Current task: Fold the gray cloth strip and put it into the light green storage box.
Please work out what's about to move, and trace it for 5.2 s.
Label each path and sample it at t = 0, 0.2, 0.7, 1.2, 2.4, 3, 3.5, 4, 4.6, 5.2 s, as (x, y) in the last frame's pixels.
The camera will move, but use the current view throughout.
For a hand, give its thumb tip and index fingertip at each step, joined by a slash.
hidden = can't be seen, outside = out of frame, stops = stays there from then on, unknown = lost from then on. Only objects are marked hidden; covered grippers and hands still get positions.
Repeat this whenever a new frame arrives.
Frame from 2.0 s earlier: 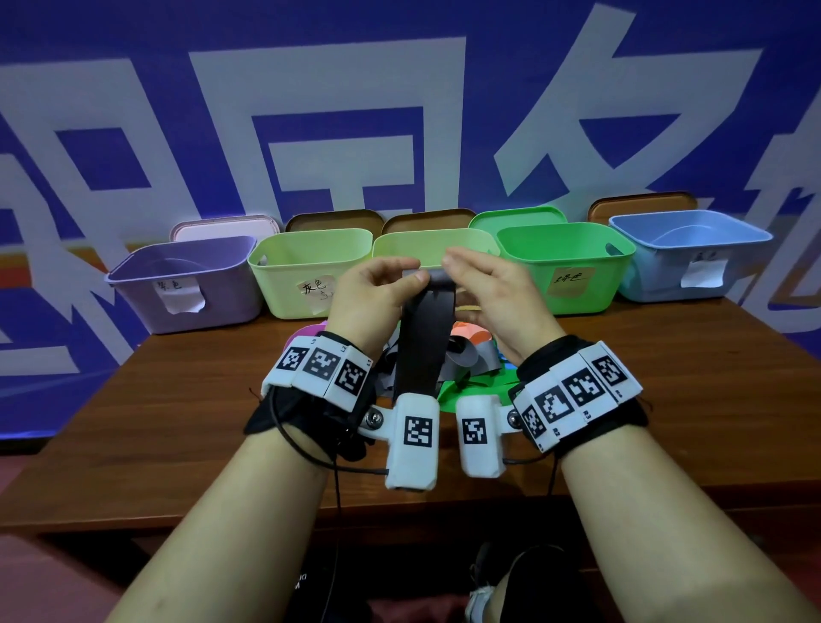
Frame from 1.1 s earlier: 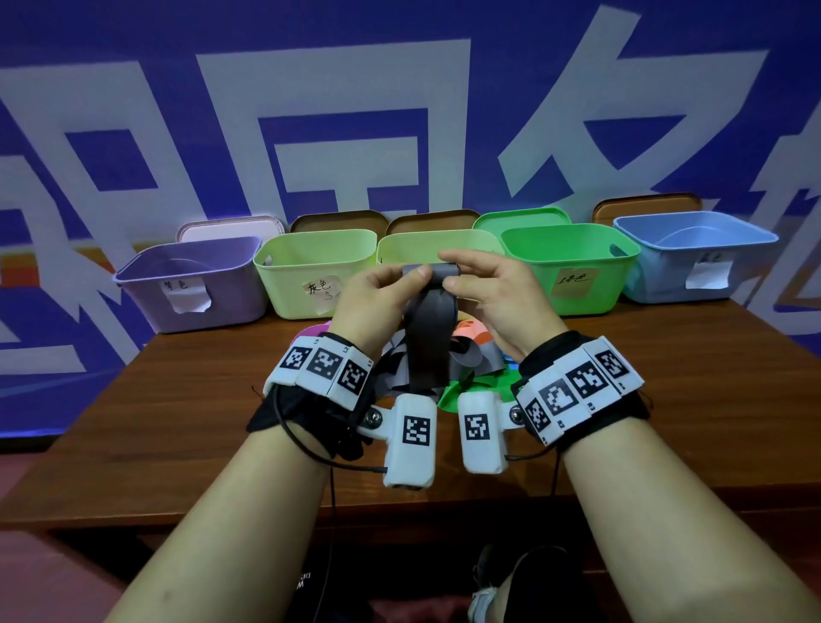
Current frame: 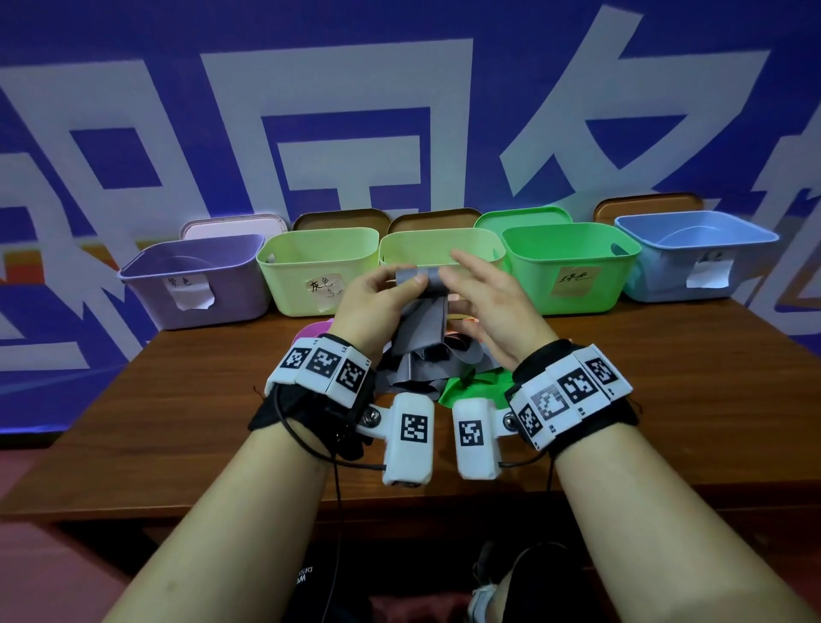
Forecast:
gray cloth strip: (422, 306) (427, 306) (429, 305) (432, 309) (422, 252) (374, 212) (312, 173) (284, 197) (283, 235) (282, 258)
left hand: (425, 278)/(426, 273) (427, 292)/(422, 269) (419, 300)/(416, 286) (421, 304)/(418, 296) (410, 266)/(406, 241) (371, 228)/(369, 218) (315, 196)/(314, 197) (289, 213)/(286, 217) (263, 220)/(263, 220) (263, 224)/(265, 225)
right hand: (441, 269)/(437, 254) (442, 278)/(430, 275) (444, 288)/(437, 279) (441, 300)/(437, 287) (435, 250)/(434, 238) (379, 212)/(381, 198) (320, 180)/(319, 177) (296, 202)/(288, 204) (283, 234)/(288, 244) (284, 260)/(284, 266)

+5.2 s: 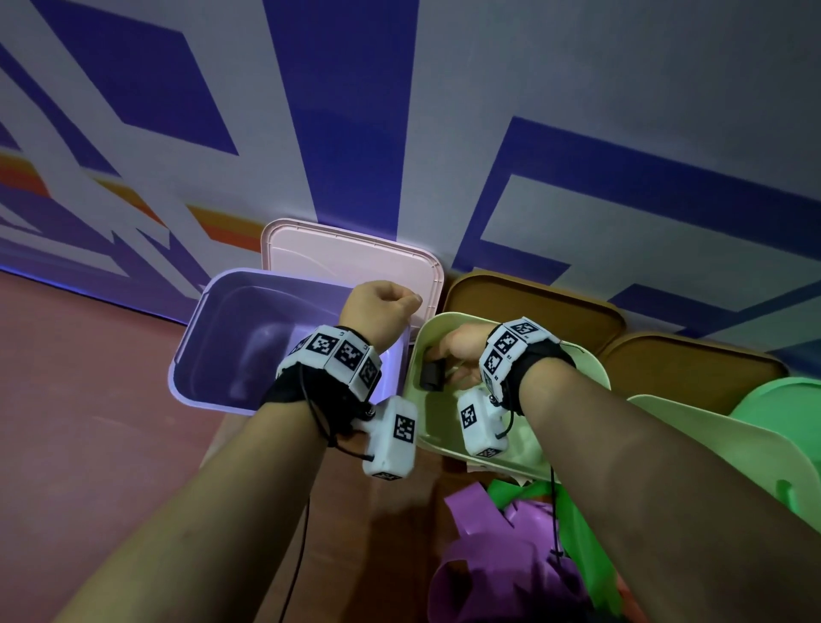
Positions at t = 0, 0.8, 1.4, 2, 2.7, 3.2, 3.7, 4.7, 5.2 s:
left hand: (414, 296)/(418, 303) (421, 298)/(424, 308) (573, 406)/(582, 422) (634, 537)/(646, 561) outside outside outside outside outside
right hand: (429, 358)/(427, 365) (454, 348)/(447, 352) (638, 429)/(613, 421) (705, 569)/(701, 602) outside outside outside outside outside

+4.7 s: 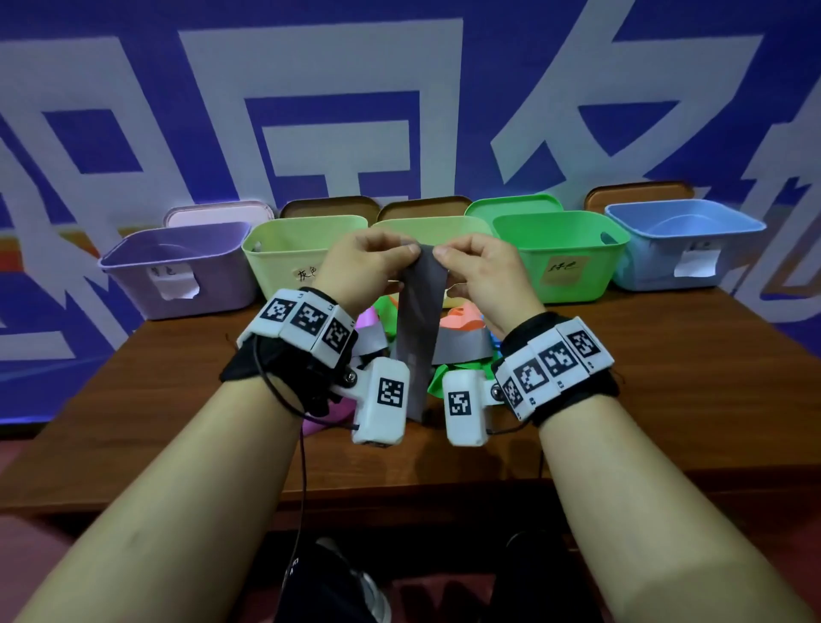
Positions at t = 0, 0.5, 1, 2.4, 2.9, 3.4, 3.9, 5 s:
gray cloth strip: (418, 328) (420, 342) (415, 326) (440, 347) (433, 348) (432, 344) stops
left hand: (415, 251)/(418, 252) (418, 287)/(420, 278) (408, 276)/(417, 267) (423, 228)/(435, 234) (421, 241)/(426, 266) (420, 250)/(423, 258) (420, 260)/(425, 259) (426, 270)/(433, 254)
right hand: (433, 253)/(433, 256) (441, 281)/(426, 283) (433, 272)/(432, 262) (446, 236)/(444, 229) (443, 247)/(437, 258) (436, 254)/(430, 250) (438, 265)/(431, 250) (439, 260)/(434, 256)

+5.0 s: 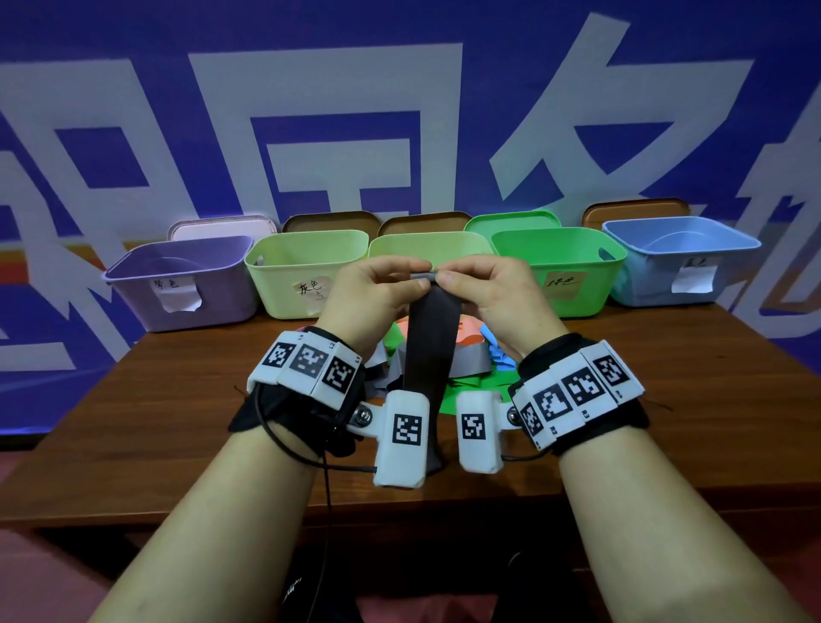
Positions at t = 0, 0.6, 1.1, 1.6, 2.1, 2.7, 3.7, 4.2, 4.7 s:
gray cloth strip: (428, 353) (424, 344) (422, 342) (430, 344) (424, 341) (410, 335) (428, 333) (423, 323) (428, 310)
left hand: (424, 287)/(431, 271) (421, 286)/(427, 266) (419, 279)/(427, 275) (419, 285)/(421, 277) (418, 284)/(420, 276) (419, 289)/(419, 277) (416, 286)/(418, 283) (422, 293)/(424, 286) (417, 297)/(424, 294)
right hand: (437, 277)/(432, 273) (437, 279)/(430, 277) (432, 286)/(430, 266) (430, 280)/(427, 262) (430, 292)/(424, 262) (430, 273)/(421, 264) (429, 281)/(425, 263) (432, 282)/(424, 271) (436, 284)/(427, 284)

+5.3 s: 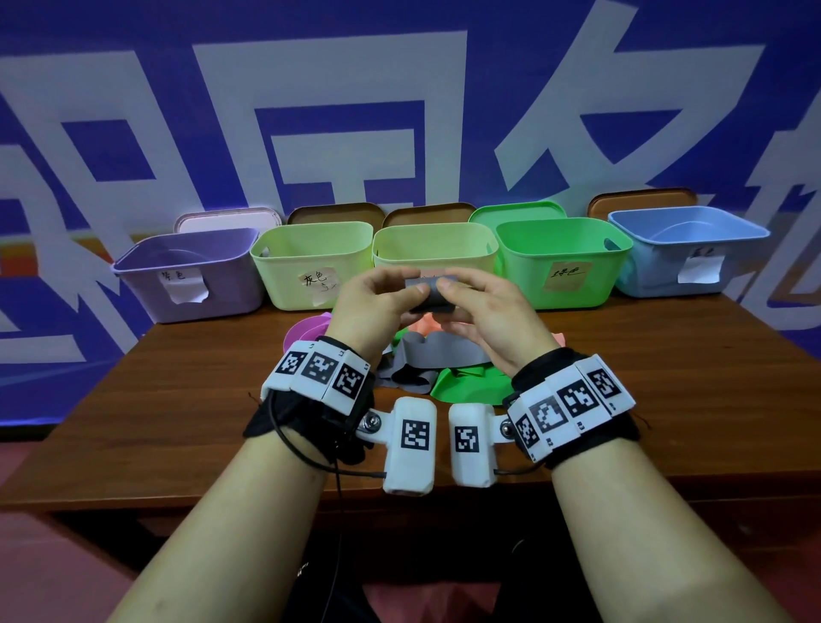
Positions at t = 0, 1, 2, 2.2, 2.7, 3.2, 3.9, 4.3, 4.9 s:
gray cloth strip: (431, 292) (438, 269) (432, 233) (424, 231) (412, 194) (378, 124) (317, 165) (299, 218) (294, 262)
left hand: (423, 288)/(423, 275) (434, 286)/(431, 257) (418, 242)/(411, 231) (412, 235)/(407, 230) (404, 196)/(400, 191) (372, 122)/(371, 120) (315, 169)/(313, 176) (279, 200)/(278, 208) (259, 211)/(260, 214)
right hand: (437, 285)/(431, 275) (443, 276)/(433, 265) (434, 241)/(437, 229) (425, 234)/(425, 226) (413, 191)/(410, 185) (376, 115)/(392, 116) (320, 148)/(314, 151) (299, 202)/(301, 212) (290, 245)/(290, 252)

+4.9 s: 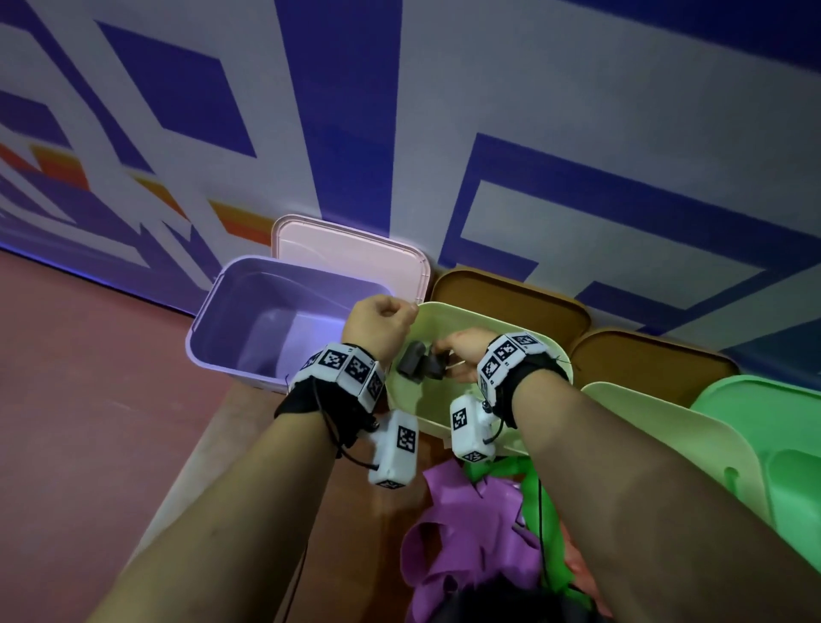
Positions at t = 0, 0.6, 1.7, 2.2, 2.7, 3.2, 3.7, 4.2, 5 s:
left hand: (413, 305)/(415, 317) (421, 297)/(425, 302) (416, 306)/(421, 314) (545, 397)/(558, 412) (560, 513)/(572, 534) (546, 539)/(554, 559) outside outside outside
right hand: (437, 348)/(434, 356) (427, 348)/(426, 357) (455, 319)/(453, 327) (603, 399)/(585, 395) (619, 535)/(621, 550) (576, 562)/(573, 578) (617, 619)/outside outside outside

